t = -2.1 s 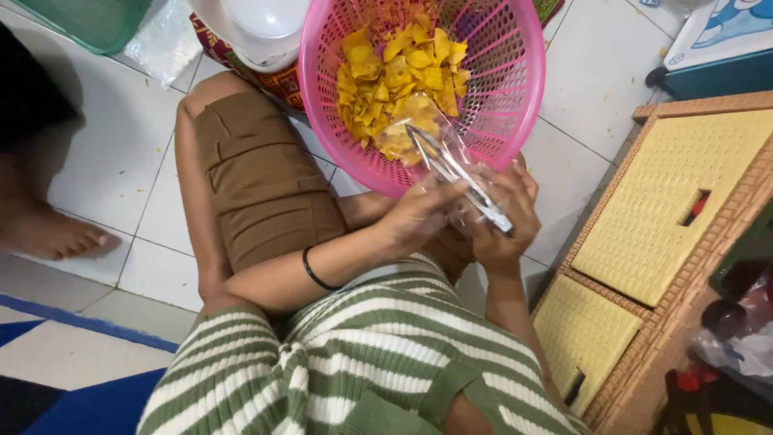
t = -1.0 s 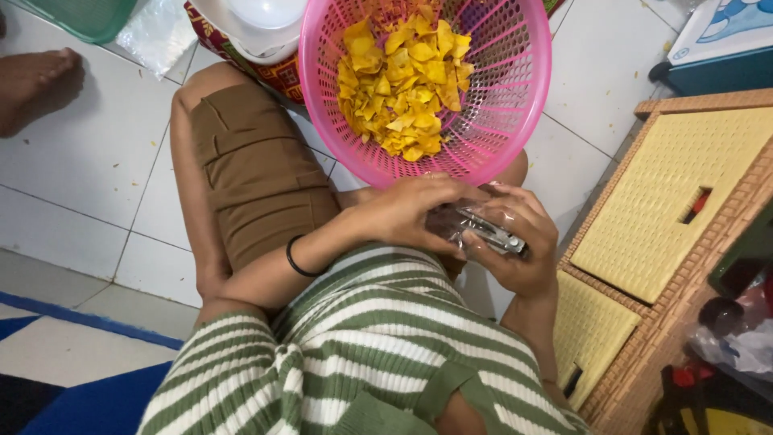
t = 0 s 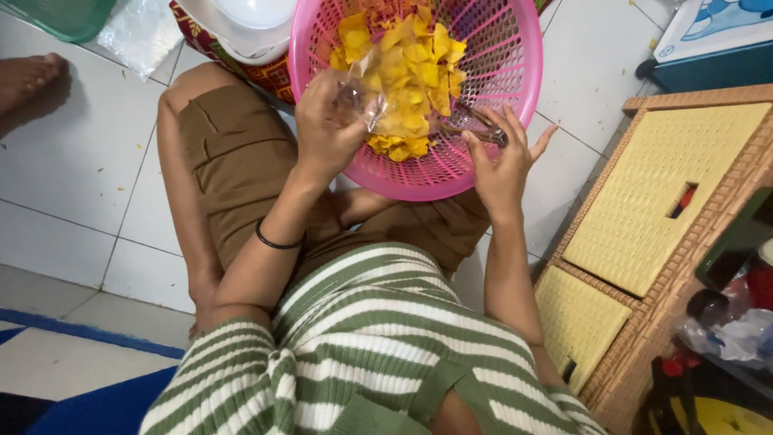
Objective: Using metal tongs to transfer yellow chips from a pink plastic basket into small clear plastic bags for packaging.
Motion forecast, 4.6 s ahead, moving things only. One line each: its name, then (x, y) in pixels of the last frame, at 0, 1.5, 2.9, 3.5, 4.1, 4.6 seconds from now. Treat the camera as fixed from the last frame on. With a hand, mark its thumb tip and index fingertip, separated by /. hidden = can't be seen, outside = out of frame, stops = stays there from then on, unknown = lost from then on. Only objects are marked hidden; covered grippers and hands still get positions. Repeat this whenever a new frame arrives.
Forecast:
metal tongs: (471, 128) (472, 136) (590, 131) (545, 116) (431, 115) (396, 34)
small clear plastic bag: (386, 97) (394, 99) (402, 109) (341, 73) (327, 73) (330, 87)
left hand: (374, 99)/(360, 87) (383, 101)/(368, 88) (386, 137)/(383, 92) (369, 93)/(335, 62) (345, 85)/(308, 49) (351, 93)/(317, 64)
right hand: (462, 133)/(479, 110) (465, 139)/(470, 123) (621, 145)/(637, 118) (551, 129)/(576, 105) (426, 118)/(432, 95) (386, 46)/outside

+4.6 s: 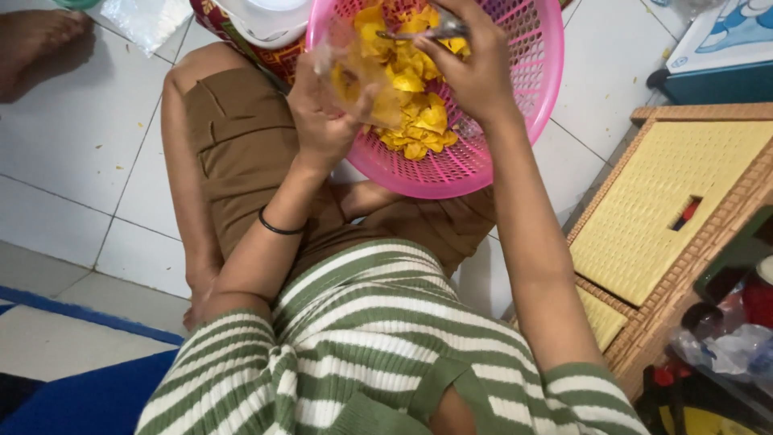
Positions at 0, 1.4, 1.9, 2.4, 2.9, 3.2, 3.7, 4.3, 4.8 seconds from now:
metal tongs: (425, 31) (431, 16) (572, 112) (594, 164) (600, 160) (602, 169) (609, 176) (623, 187) (525, 107)
small clear plastic bag: (356, 79) (366, 87) (410, 84) (430, 100) (444, 110) (450, 111) (454, 108) (447, 108) (404, 24)
large round yellow chip: hidden (365, 37) (480, 75) (498, 93) (447, 103) (467, 103) (475, 105) (418, 110) hidden
left hand: (376, 87)/(346, 54) (366, 93)/(336, 67) (400, 95)/(374, 55) (421, 116)/(403, 66) (427, 130)/(410, 75) (431, 135)/(411, 70) (430, 133)/(413, 75) (431, 133)/(412, 78) (384, 61)/outside
right hand: (413, 43)/outside (436, 12)/outside (590, 120)/(604, 107) (601, 173)/(628, 165) (612, 185)/(656, 161) (624, 182)/(647, 167) (633, 197)/(661, 183) (654, 213)/(691, 201) (519, 114)/(548, 94)

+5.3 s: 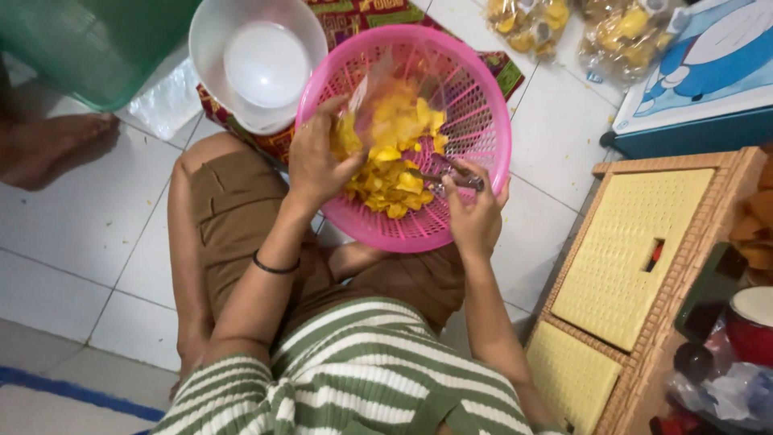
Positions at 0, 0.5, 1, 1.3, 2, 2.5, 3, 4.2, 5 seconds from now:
metal tongs: (447, 176) (447, 176) (449, 175) (450, 172) (463, 168) (459, 171) (457, 170) (413, 164) (459, 162)
small clear plastic bag: (377, 109) (384, 107) (364, 100) (352, 84) (345, 91) (363, 90) (388, 41) (376, 9) (386, 21)
large pink plastic basket: (403, 138) (404, 144) (403, 149) (407, 144) (418, 145) (412, 145) (408, 144) (429, 133) (429, 133)
left hand: (366, 151)/(343, 100) (367, 153)/(347, 114) (364, 146)/(339, 114) (367, 139)/(340, 112) (369, 129)/(336, 104) (368, 118)/(346, 101) (409, 49)/(375, 38) (395, 83)/(384, 35) (393, 95)/(384, 54)
right hand: (444, 181)/(458, 169) (438, 181)/(454, 165) (436, 179)/(452, 165) (440, 171)/(451, 158) (454, 162)/(455, 156) (451, 167)/(450, 165) (448, 165)/(450, 161) (409, 178)/(430, 141) (442, 167)/(463, 154)

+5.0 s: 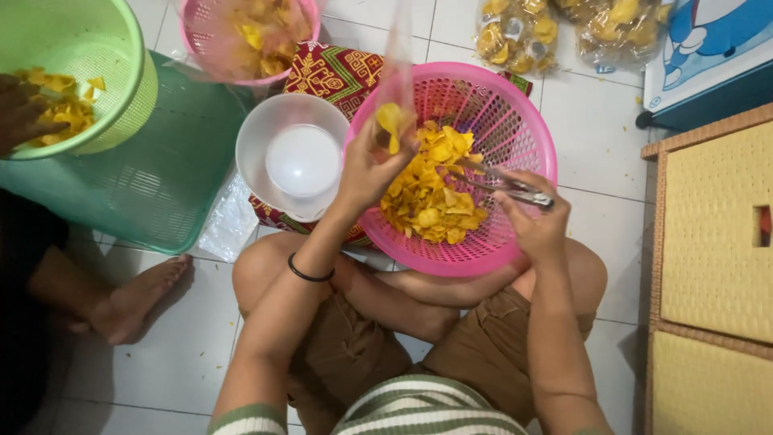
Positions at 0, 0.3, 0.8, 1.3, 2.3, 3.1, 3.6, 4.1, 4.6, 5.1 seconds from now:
metal tongs: (501, 185) (513, 187) (467, 218) (535, 182) (465, 216) (520, 180) (551, 167) (576, 169) (575, 168) (560, 167)
small clear plastic bag: (394, 91) (395, 92) (418, 98) (423, 99) (421, 100) (375, 104) (430, 118) (469, 143) (468, 146) (460, 148)
small bunch of yellow chips: hidden hidden hidden hidden hidden (474, 174) (494, 134) (537, 129) (538, 126) (502, 126)
left hand: (419, 148)/(401, 117) (415, 144)/(395, 113) (422, 156)/(406, 129) (420, 156)/(404, 128) (418, 157)/(405, 132) (406, 145)/(390, 121) (419, 161)/(403, 132) (422, 183)/(419, 146) (420, 186)/(419, 147) (427, 186)/(425, 146)
right hand: (486, 195)/(502, 176) (498, 198)/(509, 173) (462, 227)/(463, 204) (517, 189)/(531, 174) (470, 233)/(471, 195) (521, 182)/(526, 170) (573, 179)/(571, 165) (605, 186)/(597, 171) (604, 184)/(595, 169) (590, 182)/(584, 168)

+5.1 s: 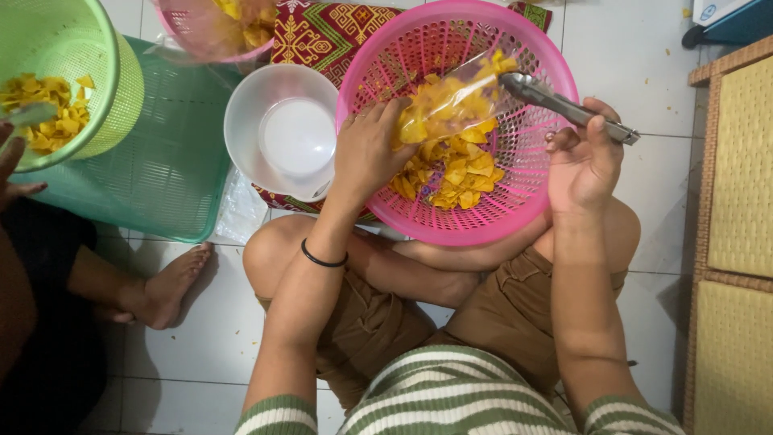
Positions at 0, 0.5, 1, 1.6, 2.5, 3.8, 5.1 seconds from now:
metal tongs: (568, 106) (585, 91) (484, 147) (468, 167) (483, 156) (591, 113) (593, 117)
small clear plastic bag: (449, 99) (423, 82) (418, 77) (422, 76) (425, 77) (459, 109) (453, 106)
small bunch of yellow chips: (498, 66) (435, 53) hidden hidden hidden hidden hidden
left hand: (417, 148)/(410, 103) (413, 132)/(396, 91) (408, 130)/(391, 92) (405, 129)/(390, 95) (408, 129)/(392, 97) (413, 155)/(410, 113) (409, 151)/(407, 104)
right hand: (604, 120)/(597, 104) (632, 117)/(609, 96) (470, 169)/(488, 125) (465, 183)/(467, 149) (476, 168)/(481, 149) (625, 132)/(623, 116) (627, 138)/(628, 122)

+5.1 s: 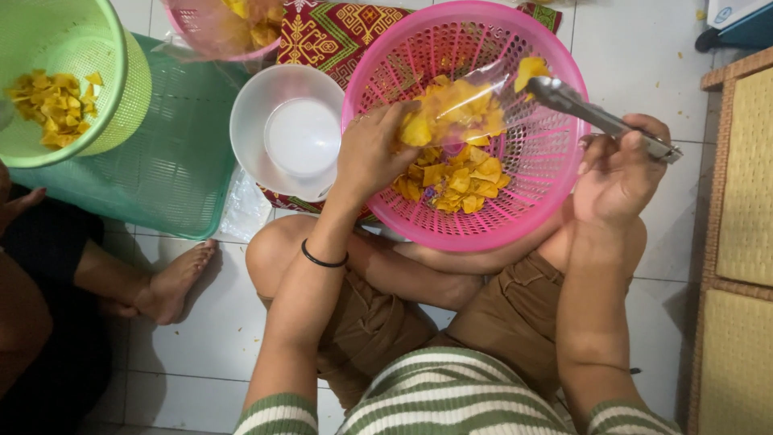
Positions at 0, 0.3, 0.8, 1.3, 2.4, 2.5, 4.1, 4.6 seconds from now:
metal tongs: (601, 118) (593, 118) (609, 102) (461, 166) (458, 175) (455, 180) (613, 93) hidden
small clear plastic bag: (459, 106) (460, 107) (440, 80) (436, 77) (434, 71) (438, 73) (465, 103) (438, 100)
left hand: (414, 151)/(413, 104) (414, 152)/(413, 102) (412, 134)/(396, 95) (413, 129)/(392, 100) (410, 124)/(392, 96) (411, 127)/(394, 99) (421, 148)/(415, 100) (421, 140)/(407, 98)
right hand: (636, 140)/(637, 123) (620, 139)/(625, 122) (651, 133)/(644, 108) (456, 185)/(463, 146) (454, 190)/(449, 168) (453, 192)/(448, 170) (684, 112)/(683, 89) (685, 122)/(673, 87)

